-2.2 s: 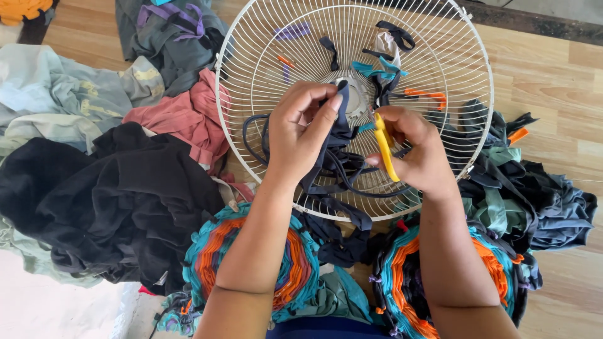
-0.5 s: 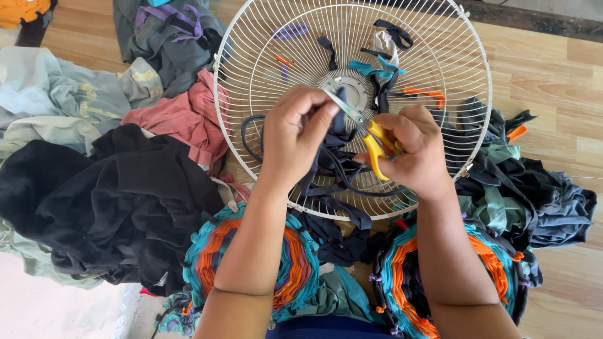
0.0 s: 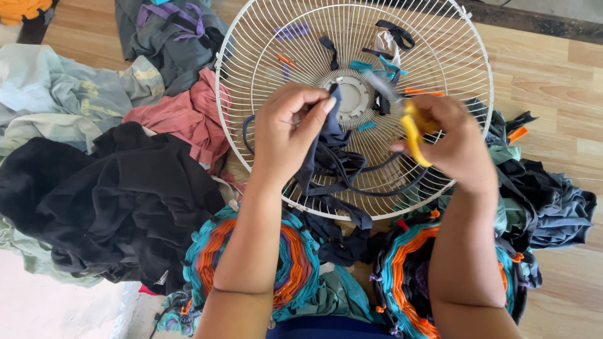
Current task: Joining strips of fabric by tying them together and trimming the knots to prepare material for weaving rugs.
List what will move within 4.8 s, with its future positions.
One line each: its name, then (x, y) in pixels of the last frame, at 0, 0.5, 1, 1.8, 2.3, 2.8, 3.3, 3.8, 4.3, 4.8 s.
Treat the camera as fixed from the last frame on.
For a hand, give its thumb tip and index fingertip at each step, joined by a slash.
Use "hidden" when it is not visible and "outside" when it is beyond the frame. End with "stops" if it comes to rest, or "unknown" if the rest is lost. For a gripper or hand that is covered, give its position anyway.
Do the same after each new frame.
yellow-handled scissors: (406, 115) (377, 137) stops
long dark navy fabric strip: (323, 139) (360, 141) (391, 132) (410, 133) (386, 161) (324, 166) (337, 156) (319, 173) (342, 184) (360, 183)
left hand: (329, 102)/(325, 96) (376, 128)/(374, 117) (394, 142)/(387, 125) (386, 137)/(388, 131) (374, 138)/(376, 100) (175, 89)/(161, 81) (333, 125)/(335, 111) (43, 122)/(39, 113) (237, 94)/(230, 83) (353, 181)/(360, 176)
right hand: (392, 147)/(408, 106) (398, 131)/(401, 128) (407, 129)/(404, 120) (463, 124)/(458, 128) (428, 132)/(429, 123) unknown

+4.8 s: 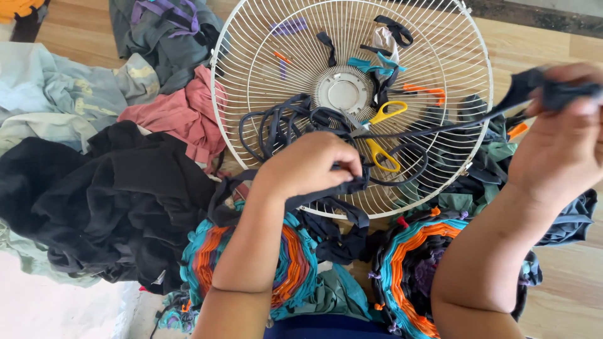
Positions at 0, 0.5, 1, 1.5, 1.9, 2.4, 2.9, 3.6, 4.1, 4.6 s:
long dark navy fabric strip: (358, 179) (409, 140) (401, 136) (393, 142) (405, 143) (407, 140) (399, 139) (397, 158) (401, 147) (401, 141)
left hand: (351, 178)/(358, 172) (388, 159)/(397, 145) (392, 139)/(393, 126) (378, 130)/(378, 120) (391, 150)/(396, 143) (395, 145)/(397, 136) (388, 141)/(393, 117) (385, 159)/(393, 147) (395, 157)/(398, 135) (387, 143)/(389, 135)
right hand: (581, 103)/(565, 86) (426, 127)/(427, 120) (415, 131)/(415, 122) (419, 131)/(414, 126) (417, 137)/(418, 126) (425, 134)/(419, 136) (403, 140)/(411, 136) (415, 150)/(415, 143) (426, 137)/(421, 136) (417, 140)/(418, 132)

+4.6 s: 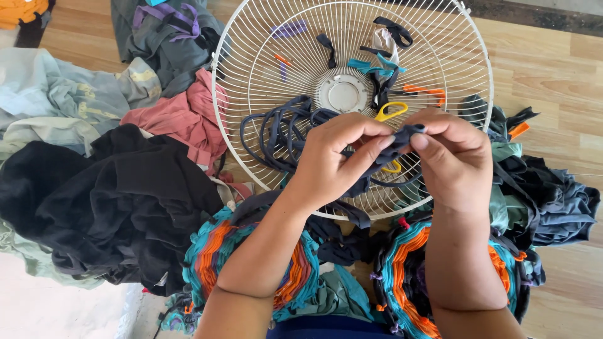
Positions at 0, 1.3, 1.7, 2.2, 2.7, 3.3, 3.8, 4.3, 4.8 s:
long dark navy fabric strip: (399, 140) (421, 162) (362, 155) (378, 98) (377, 101) (369, 146) (373, 152) (371, 131) (368, 158)
left hand: (386, 142)/(387, 134) (352, 178)/(359, 172) (356, 143)/(359, 132) (276, 103)/(273, 111) (284, 123)/(284, 101) (346, 149)/(354, 130) (344, 139)/(353, 130) (298, 124)/(299, 121) (324, 110)/(326, 102)
right hand: (416, 140)/(417, 131) outside/(601, 100) (393, 178)/(387, 171) (563, 106)/(552, 110) (494, 104)/(491, 106) (402, 160)/(398, 151) (418, 176)/(412, 165) (454, 147)/(451, 136) (431, 116)/(432, 117)

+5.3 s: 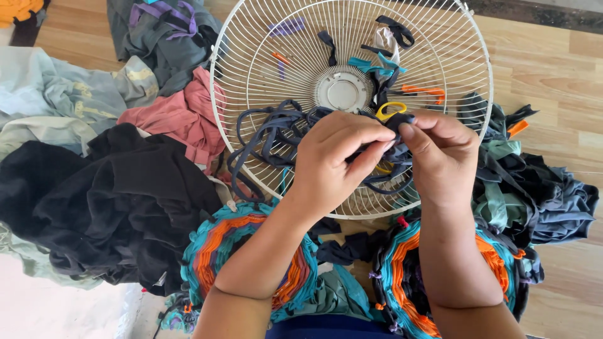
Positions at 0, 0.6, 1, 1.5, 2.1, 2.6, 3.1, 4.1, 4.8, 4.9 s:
long dark navy fabric strip: (396, 132) (396, 137) (395, 140) (393, 137) (377, 142) (375, 137) (374, 150) (365, 135) (365, 136) (355, 147)
left hand: (386, 141)/(387, 131) (387, 145)/(387, 133) (387, 145)/(385, 134) (380, 143)/(376, 133) (370, 146)/(370, 130) (365, 136)/(365, 126) (365, 144)/(365, 136) (329, 118)/(327, 115) (311, 116)/(309, 110) (339, 132)/(336, 125)
right hand: (408, 131)/(411, 118) (406, 135)/(409, 120) (405, 138)/(404, 125) (408, 133)/(402, 129) (387, 140)/(386, 128) (374, 142)/(383, 141) (403, 132)/(401, 127) (519, 96)/(505, 92) (477, 97)/(475, 87) (384, 138)/(395, 101)

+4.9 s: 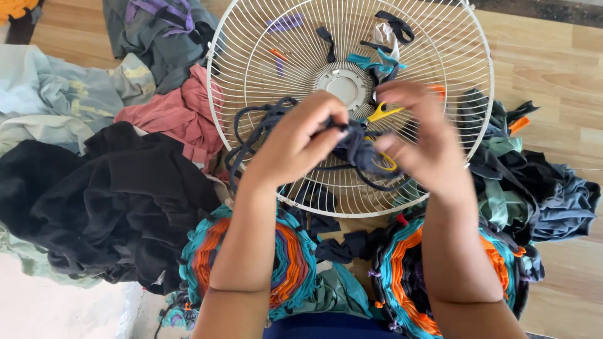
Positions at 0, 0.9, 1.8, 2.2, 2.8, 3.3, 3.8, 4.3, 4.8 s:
long dark navy fabric strip: (356, 146) (359, 143) (361, 146) (373, 142) (365, 151) (379, 132) (386, 134) (380, 135) (391, 146)
left hand: (340, 131)/(337, 124) (349, 134)/(347, 129) (343, 137)/(343, 128) (351, 140)/(348, 131) (359, 148)/(362, 138) (376, 127)/(359, 134) (378, 132)/(366, 132) (374, 125)/(364, 127) (381, 135)/(369, 134)
right hand: (386, 137)/(397, 99) (377, 142)/(375, 128) (398, 135)/(397, 129) (423, 127)/(427, 123) (378, 154)/(376, 139) (389, 131)/(396, 124) (410, 135)/(407, 116) (394, 132)/(397, 129) (415, 136)/(412, 125)

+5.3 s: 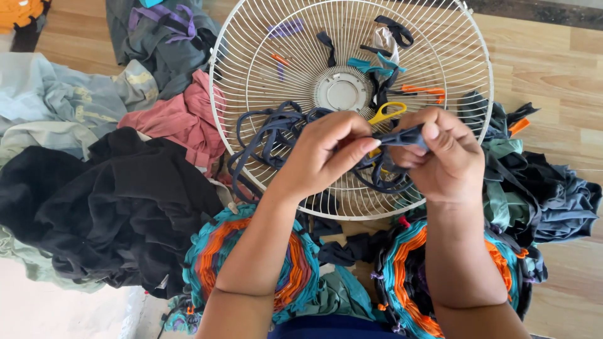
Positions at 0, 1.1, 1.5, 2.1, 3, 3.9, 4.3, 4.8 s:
long dark navy fabric strip: (396, 139) (383, 139) (393, 144) (385, 130) (371, 124) (360, 127) (382, 119) (395, 143)
left hand: (376, 146)/(366, 143) (342, 137)/(328, 137) (382, 153)/(368, 151) (309, 104)/(298, 138) (266, 79)/(284, 101) (239, 80)/(266, 104) (238, 82)/(250, 108) (388, 155)/(382, 152)
right hand: (434, 130)/(419, 143) (457, 135)/(460, 124) (411, 139)/(410, 119) (522, 72)/(530, 78) (464, 92)/(466, 91) (439, 128)/(436, 118) (538, 83)/(518, 120) (405, 120)/(414, 136)

